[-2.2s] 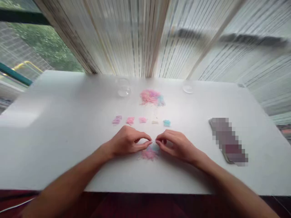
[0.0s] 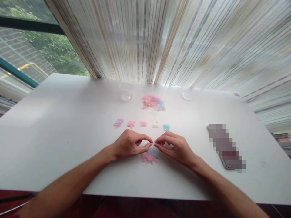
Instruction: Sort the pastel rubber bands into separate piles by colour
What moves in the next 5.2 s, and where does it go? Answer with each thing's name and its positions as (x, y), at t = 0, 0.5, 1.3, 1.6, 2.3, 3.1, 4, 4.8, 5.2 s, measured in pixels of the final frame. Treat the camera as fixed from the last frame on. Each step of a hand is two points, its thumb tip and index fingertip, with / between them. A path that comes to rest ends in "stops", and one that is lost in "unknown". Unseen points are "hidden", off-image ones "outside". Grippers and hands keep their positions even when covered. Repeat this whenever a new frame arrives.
blue rubber band: (153, 144) (153, 144) (153, 144) (153, 144) (163, 135) (168, 127) hidden hidden hidden
left hand: (149, 144)/(151, 144) (149, 144)/(151, 145) (148, 143)/(149, 143) (147, 142)/(148, 143) (150, 144)/(151, 140) (148, 144)/(149, 145) (144, 148)/(149, 147) (146, 147)/(149, 147) (141, 151)/(145, 147)
right hand: (156, 144)/(156, 146) (157, 145)/(155, 147) (158, 144)/(157, 146) (159, 143)/(158, 146) (167, 136)/(166, 137) (172, 128)/(171, 130) (158, 151)/(154, 151) stops

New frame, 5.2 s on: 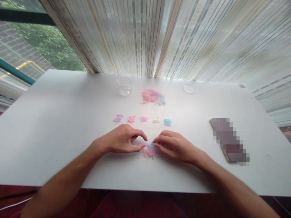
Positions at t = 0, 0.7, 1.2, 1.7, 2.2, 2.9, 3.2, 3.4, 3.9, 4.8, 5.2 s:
light pink rubber band: hidden hidden hidden hidden hidden (151, 146) (153, 143) (153, 141) (155, 137) (143, 120) (143, 120)
left hand: (142, 146)/(145, 143) (142, 149)/(144, 151) (148, 146)/(150, 145) (136, 149)/(139, 148) (133, 148)/(138, 150) (149, 147)/(150, 148) (148, 143)/(151, 143) (149, 141)/(149, 141) (151, 141)/(152, 137) (139, 122)/(140, 122) (139, 120)/(140, 121)
right hand: (158, 146)/(153, 146) (159, 146)/(155, 148) (155, 148)/(153, 148) (160, 144)/(157, 145) (159, 144)/(157, 147) (155, 150)/(150, 151) (159, 144)/(155, 146) (160, 142)/(157, 143) (160, 140)/(157, 141) (161, 136)/(159, 137) (159, 139)/(156, 140)

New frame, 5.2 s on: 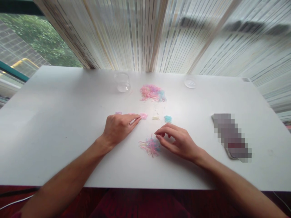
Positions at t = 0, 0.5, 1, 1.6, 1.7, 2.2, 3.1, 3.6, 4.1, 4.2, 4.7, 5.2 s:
left hand: (138, 118)/(139, 118) (138, 119)/(139, 118) (140, 139)/(142, 139) (135, 143)/(138, 145) (136, 143)/(139, 145) (145, 140)/(148, 141) (143, 140)/(146, 141) (141, 140)/(144, 142) (142, 142)/(145, 143) (141, 141)/(144, 143) (140, 137)/(144, 138) (147, 140)/(149, 140)
right hand: (159, 136)/(156, 137) (159, 138)/(156, 138) (160, 138)/(157, 139) (160, 140)/(153, 140) (160, 140)/(152, 139) (159, 142)/(152, 141) (156, 143)/(152, 144) (156, 144)/(152, 143) (156, 144)/(150, 143) (156, 144)/(150, 143) (157, 142)/(152, 142) (156, 142)/(154, 142)

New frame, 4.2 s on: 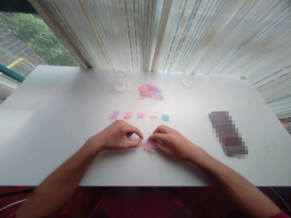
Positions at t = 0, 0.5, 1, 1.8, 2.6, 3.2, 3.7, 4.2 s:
blue rubber band: hidden (144, 137) (149, 138) (152, 134) (151, 133) (165, 122) (166, 118) (166, 118)
left hand: (138, 140)/(141, 141) (138, 136)/(141, 136) (144, 138)/(146, 139) (148, 133)/(149, 134) (144, 133)/(146, 134) (146, 134)/(149, 132) (145, 135)/(148, 135) (145, 136)/(147, 136)
right hand: (154, 143)/(147, 141) (155, 140)/(149, 140) (153, 140)/(151, 140) (156, 135)/(155, 137) (157, 135)/(157, 137) (168, 123)/(167, 125) (171, 120)/(169, 122) (174, 122)/(170, 121)

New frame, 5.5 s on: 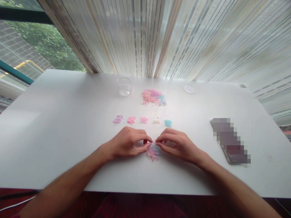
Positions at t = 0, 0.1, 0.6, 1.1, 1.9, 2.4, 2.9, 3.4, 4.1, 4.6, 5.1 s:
pink rubber band: (154, 142) (154, 142) (152, 140) (131, 122) (131, 123) (131, 123) hidden hidden hidden hidden hidden
left hand: (148, 143)/(152, 145) (148, 143)/(153, 145) (146, 139)/(147, 141) (125, 123)/(127, 123) (125, 124)/(124, 124) (125, 124)/(125, 124) (145, 143)/(150, 142) (143, 147)/(147, 149) (147, 144)/(152, 144) (149, 143)/(152, 144) (150, 141)/(151, 142)

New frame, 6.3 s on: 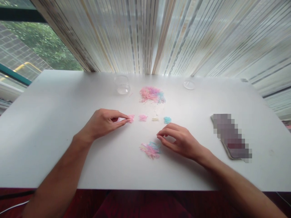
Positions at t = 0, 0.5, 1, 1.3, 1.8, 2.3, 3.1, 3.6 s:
light pink rubber band: (131, 119) (130, 119) (130, 119) (142, 120) (143, 120) (143, 121) (143, 120) hidden
right hand: (161, 137)/(160, 139) (161, 137)/(159, 140) (161, 137)/(159, 140) (160, 138)/(159, 140) (160, 138)/(159, 141) (160, 138)/(158, 140) (164, 141)/(160, 142) (160, 154)/(158, 152)

